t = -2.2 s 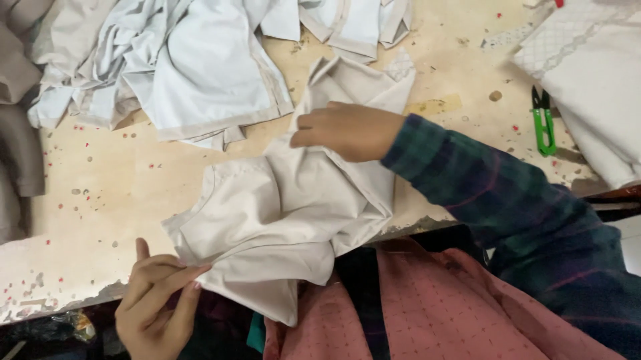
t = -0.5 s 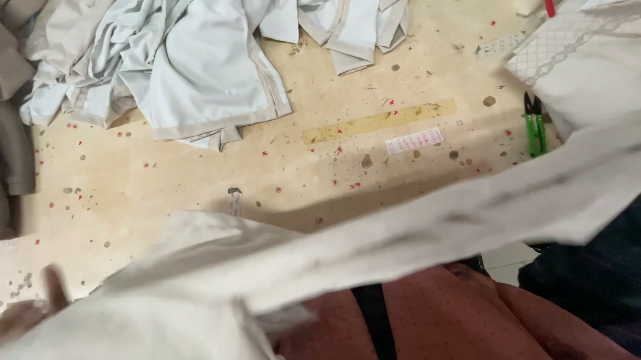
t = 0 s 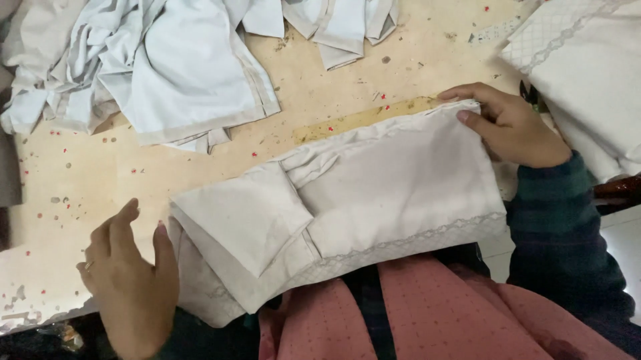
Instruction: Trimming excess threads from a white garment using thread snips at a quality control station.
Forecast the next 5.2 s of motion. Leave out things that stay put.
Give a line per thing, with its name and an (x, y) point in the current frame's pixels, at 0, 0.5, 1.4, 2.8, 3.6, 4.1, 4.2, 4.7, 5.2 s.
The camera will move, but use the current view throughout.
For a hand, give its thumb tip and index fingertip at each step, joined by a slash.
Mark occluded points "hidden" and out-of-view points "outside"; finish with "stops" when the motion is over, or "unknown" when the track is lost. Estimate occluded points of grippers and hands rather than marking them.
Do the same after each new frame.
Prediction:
beige shirt with embroidered trim: (346, 205) (344, 200) (347, 219) (310, 145) (311, 143) (306, 165) (307, 164) (328, 167) (333, 172)
left hand: (160, 230)/(135, 205) (275, 199)/(269, 167) (233, 255)/(217, 263) (223, 223)/(226, 210) (228, 224)/(228, 213) (186, 250)/(169, 227) (189, 238)/(156, 218) (214, 255)/(197, 226) (218, 250)/(174, 220)
right hand: (460, 114)/(440, 100) (451, 113)/(438, 104) (511, 117)/(499, 113) (481, 139)/(475, 137) (479, 137)/(473, 143) (480, 198)/(469, 176) (426, 221)/(411, 206) (298, 262)/(280, 275) (428, 148)/(465, 108)

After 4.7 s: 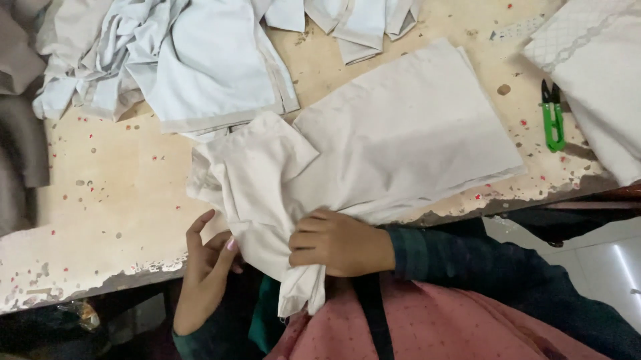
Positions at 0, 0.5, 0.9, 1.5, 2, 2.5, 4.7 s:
beige shirt with embroidered trim: (346, 160) (351, 164) (415, 122) (607, 146) outside outside hidden
beige shirt with white inside: (175, 55) (175, 55) (175, 55) (175, 55) (175, 55) (175, 55) (188, 93)
left hand: (232, 241)/(215, 212) (236, 236)/(194, 205) (453, 241)/(470, 169) (318, 215)/(293, 208) (310, 201)/(291, 191) (317, 200)/(304, 189) (275, 135)/(281, 96)
right hand: (313, 252)/(295, 263) (447, 143)/(487, 103) (521, 126)/(523, 84) outside outside outside unknown

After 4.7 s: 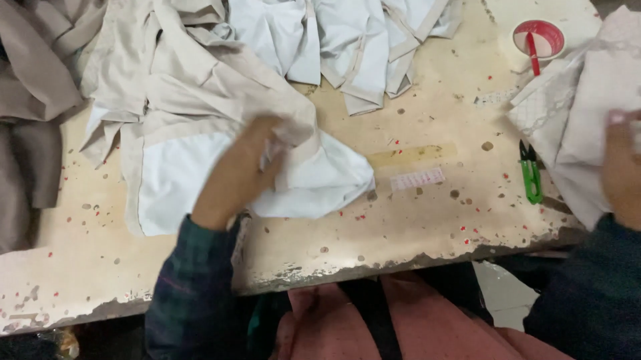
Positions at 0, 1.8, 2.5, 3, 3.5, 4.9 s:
beige shirt with white inside: (215, 120) (276, 158) (309, 142) (332, 131) (330, 167) (326, 172)
left hand: (284, 161)/(292, 128) outside/(82, 7) unknown

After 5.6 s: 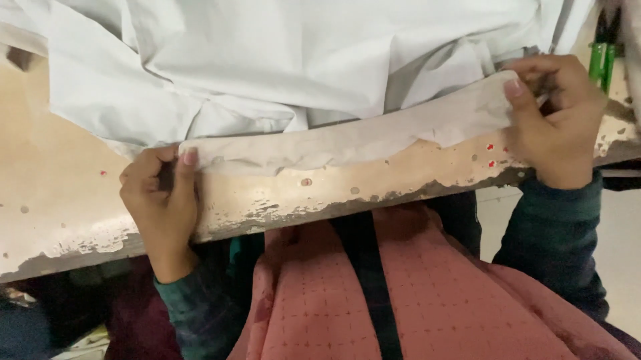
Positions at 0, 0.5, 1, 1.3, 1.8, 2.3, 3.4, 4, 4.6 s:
beige shirt with white inside: (301, 65) (296, 68) (296, 71) (300, 69) (302, 67) (312, 62) outside (319, 1) (310, 15)
green thread snips: (602, 57) (602, 57) (602, 57) (602, 57) (602, 57) (602, 57) (584, 86) (477, 105) (486, 149)
left hand: (189, 152)/(186, 157) (169, 152)/(184, 175) (167, 154)/(178, 181) (163, 154)/(176, 174) (167, 152)/(179, 171) (170, 152)/(183, 169) (414, 73)/(396, 105) (422, 89)/(404, 116) (423, 106)/(402, 123)
right hand: (511, 82)/(514, 70) (518, 77)/(527, 70) (518, 76)/(523, 72) (519, 80)/(530, 73) (538, 83)/(514, 80) (518, 95)/(514, 79) (606, 109)/(618, 63) (422, 104)/(438, 118) (429, 134)/(430, 126)

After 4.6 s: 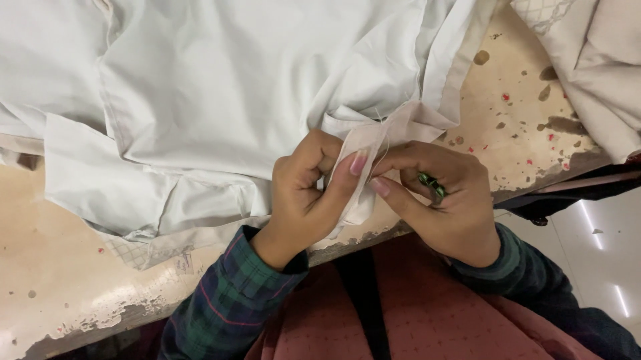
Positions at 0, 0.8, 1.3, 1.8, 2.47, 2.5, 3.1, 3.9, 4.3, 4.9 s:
beige shirt with white inside: (245, 100) (242, 102) (242, 104) (237, 109) stops
green thread snips: (432, 184) (557, 101) (404, 200) (400, 201) (416, 189) (416, 189) (414, 189) (396, 196) stops
left hand: (356, 159)/(344, 175) (354, 154)/(344, 177) (359, 153)/(345, 178) (357, 155)/(344, 180) (359, 156)/(361, 178) (359, 156)/(361, 179) (362, 158)/(353, 184) (359, 155)/(345, 181) stops
right hand: (376, 178)/(373, 172) (519, 106)/(527, 81) (399, 204)/(386, 187) (397, 204)/(383, 188) (408, 192)/(399, 179) (408, 192)/(400, 179) (404, 192)/(394, 180) (401, 202)/(385, 186) (397, 198)/(382, 181) (397, 200)/(381, 182)

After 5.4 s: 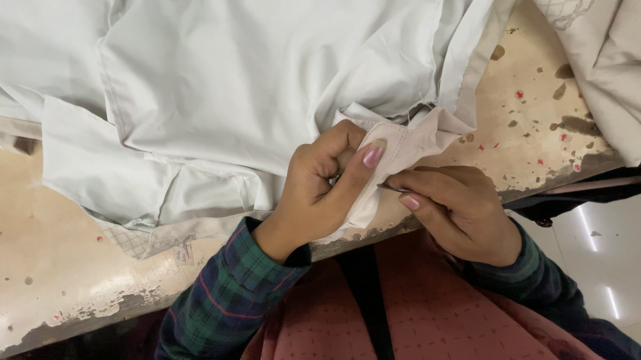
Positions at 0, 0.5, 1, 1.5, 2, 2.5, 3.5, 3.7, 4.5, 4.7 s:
green thread snips: (404, 190) (407, 186) (408, 185) (410, 187) (413, 186) (415, 185) (404, 189) (400, 192) (392, 203) (392, 203)
left hand: (376, 150)/(361, 177) (375, 150)/(361, 175) (375, 150)/(362, 174) (379, 151)/(362, 177) (364, 135)/(351, 163) (370, 145)/(355, 171) stops
right hand: (407, 198)/(393, 179) (411, 194)/(397, 175) (411, 192)/(398, 173) (409, 193)/(395, 175) (401, 205)/(381, 190) (407, 187)/(395, 175) (406, 193)/(394, 177) (403, 196)/(389, 180) (397, 205)/(380, 190) (396, 204)/(381, 189)

